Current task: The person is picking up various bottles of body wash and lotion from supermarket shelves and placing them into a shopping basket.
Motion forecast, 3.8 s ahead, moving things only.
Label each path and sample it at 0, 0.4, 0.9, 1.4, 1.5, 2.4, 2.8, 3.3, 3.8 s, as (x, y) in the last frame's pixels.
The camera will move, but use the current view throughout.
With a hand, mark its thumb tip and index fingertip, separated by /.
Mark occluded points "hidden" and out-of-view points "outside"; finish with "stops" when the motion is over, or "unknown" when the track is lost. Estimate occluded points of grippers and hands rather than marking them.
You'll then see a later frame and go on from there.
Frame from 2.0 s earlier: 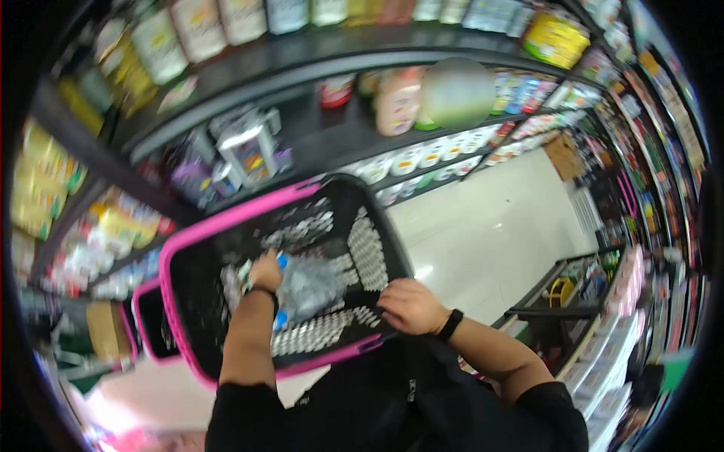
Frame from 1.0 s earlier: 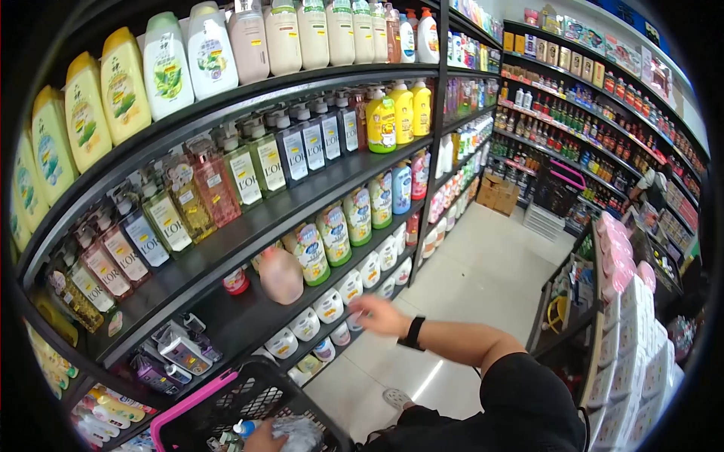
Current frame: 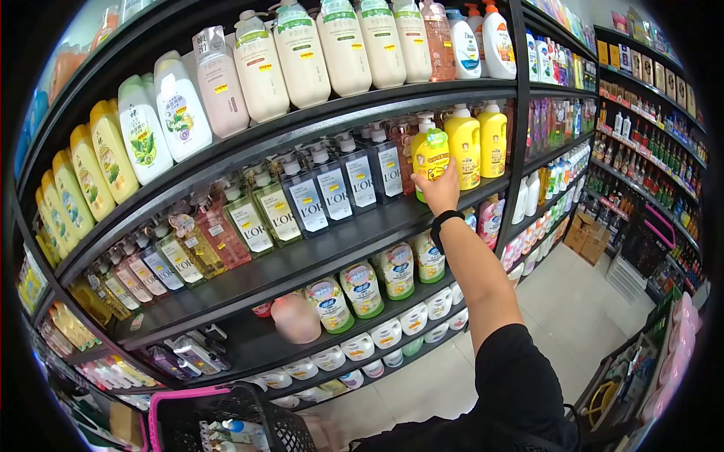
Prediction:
yellow pump bottle with green base and tag: (430, 159) (431, 167) (343, 354) (233, 439) (220, 444) outside (238, 445) (238, 440) (244, 441)
left hand: outside (264, 446)/(255, 435) (337, 378)/(318, 342) outside/(234, 417) outside/(225, 422) (191, 447)/(183, 436) (240, 451)/(238, 440) (236, 442)/(235, 436) (244, 443)/(233, 428)
right hand: (415, 176)/(454, 158) (418, 185)/(447, 163) (348, 384)/(352, 333) outside/(244, 416) outside/(232, 422) outside/(213, 436) outside outside outside

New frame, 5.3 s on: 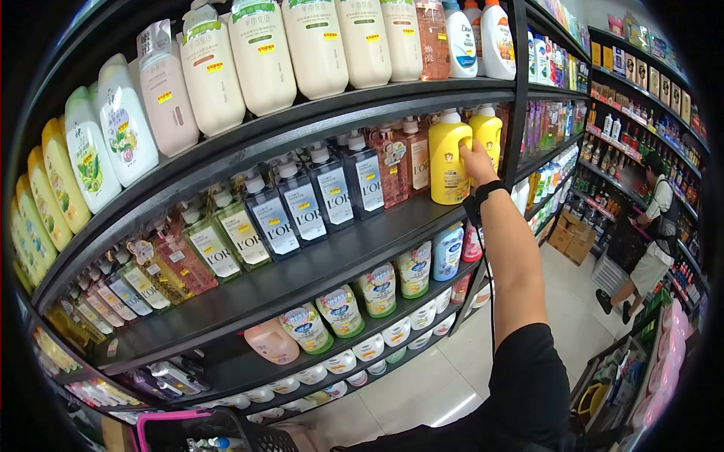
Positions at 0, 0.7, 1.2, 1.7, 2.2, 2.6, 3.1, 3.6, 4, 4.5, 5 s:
yellow pump bottle: (449, 159) (444, 245) (293, 432) outside outside outside outside outside hidden hidden hidden
yellow pump bottle: (486, 136) (486, 136) (486, 136) (486, 136) (486, 136) (486, 136) (486, 136) (486, 136) (486, 136) (486, 136) (482, 149)
left hand: outside/(246, 451) (298, 434)/(285, 413) outside/(271, 420) outside outside outside outside outside outside (291, 446)/(281, 434) (295, 442)/(287, 435)
right hand: (458, 141)/(459, 143) (456, 223)/(447, 219) (294, 434)/(280, 407) outside outside outside outside outside (341, 419)/(339, 413) (511, 169)/(510, 169) (493, 128)/(485, 127)

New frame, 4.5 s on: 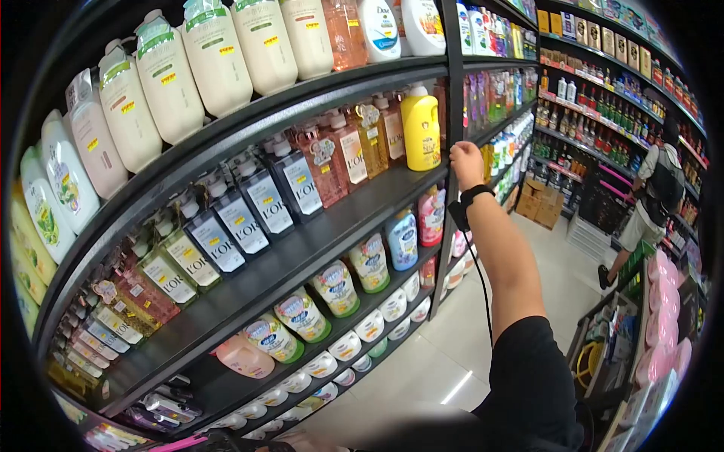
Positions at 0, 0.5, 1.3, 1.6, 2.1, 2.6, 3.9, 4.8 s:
yellow pump bottle: (421, 130) (420, 131) (415, 210) (343, 381) outside outside outside outside
left hand: outside/(267, 447) outside/(272, 447) (287, 419)/(276, 410) (319, 422)/(284, 392) outside outside outside outside
right hand: (453, 146)/(452, 146) (429, 108)/(422, 107) (413, 184)/(400, 180) (342, 380)/(331, 361) outside outside outside (243, 365)/(236, 337)

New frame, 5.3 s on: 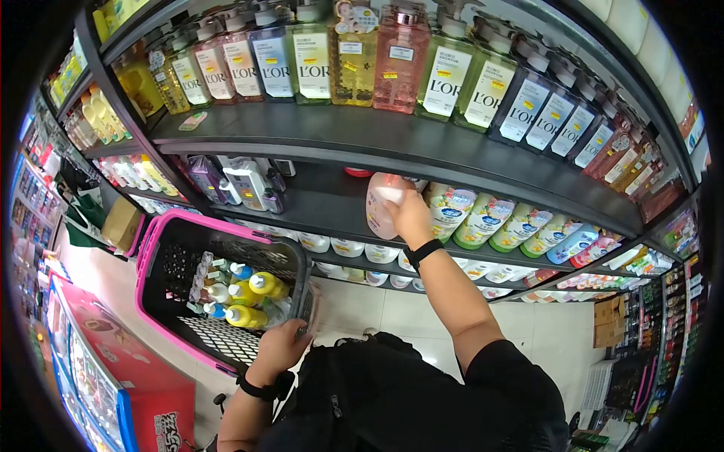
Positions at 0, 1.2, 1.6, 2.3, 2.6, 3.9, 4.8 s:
pink pump bottle: (386, 205) (240, 304) (248, 311) (273, 308) (276, 304) hidden hidden
pale green floral bottle with gold pump: (447, 212) (447, 212) (447, 212) (447, 212) (447, 212) (444, 212) (433, 248)
left hand: (311, 339)/(302, 328) (207, 334)/(198, 307) (227, 330)/(222, 314) (263, 312)/(258, 301) (264, 304)/(265, 300) (410, 239)/(400, 217) (436, 255)/(433, 229)
right hand: (386, 205)/(406, 186) (247, 327)/(238, 300) (252, 327)/(242, 309) (287, 317)/(283, 305) (412, 320)/(416, 316) (434, 238)/(459, 228) (424, 275)/(431, 245)

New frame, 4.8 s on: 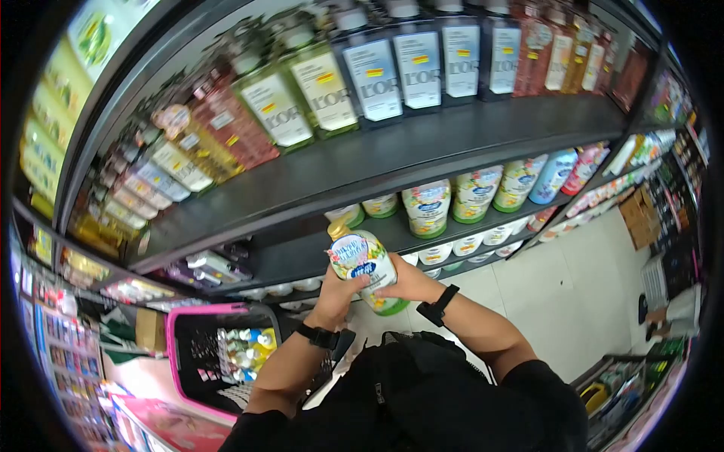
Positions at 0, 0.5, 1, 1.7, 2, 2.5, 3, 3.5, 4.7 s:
pale green floral bottle with gold pump: (366, 269) (286, 335) (199, 398) (270, 383) (279, 375) stops
pale green floral bottle with gold pump: (428, 208) (428, 208) (428, 208) (428, 208) (428, 208) (428, 208) (426, 209) (424, 211) (268, 339)
left hand: (368, 277)/(359, 249) (287, 363)/(259, 309) (189, 404)/(178, 398) (266, 380)/(263, 372) (270, 371)/(269, 364) (288, 361)/(287, 358) (267, 356)/(258, 348) (313, 355)/(306, 338) (193, 385)/(176, 343)
right hand: (376, 294)/(378, 258) (318, 357)/(300, 309) (245, 400)/(216, 364) (279, 369)/(269, 349) (337, 350)/(337, 332) (390, 326)/(394, 312) (436, 221)/(458, 194) (419, 220)/(431, 193) (279, 373)/(260, 323)

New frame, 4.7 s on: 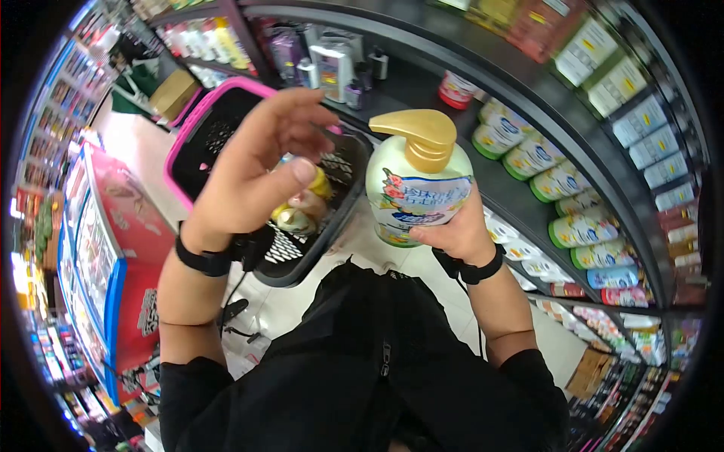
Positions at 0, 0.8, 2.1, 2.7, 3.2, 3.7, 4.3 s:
pale green floral bottle with gold pump: (417, 186) (248, 198) hidden hidden hidden hidden (371, 196)
pale green floral bottle with gold pump: (583, 229) (583, 229) (583, 229) (581, 232) (578, 230) (549, 245) (458, 214)
left hand: (309, 169)/(313, 92) (235, 195)/(225, 177) (332, 187)/(333, 175) (374, 170)/(374, 160) (439, 230)/(443, 217) (489, 248)/(492, 227) (434, 253)/(444, 194)
right hand: (409, 235)/(422, 163) (267, 232)/(281, 182) (463, 312)/(469, 309) (576, 233)/(592, 237) (572, 230)/(591, 233) (552, 248)/(556, 236) (448, 254)/(468, 197)

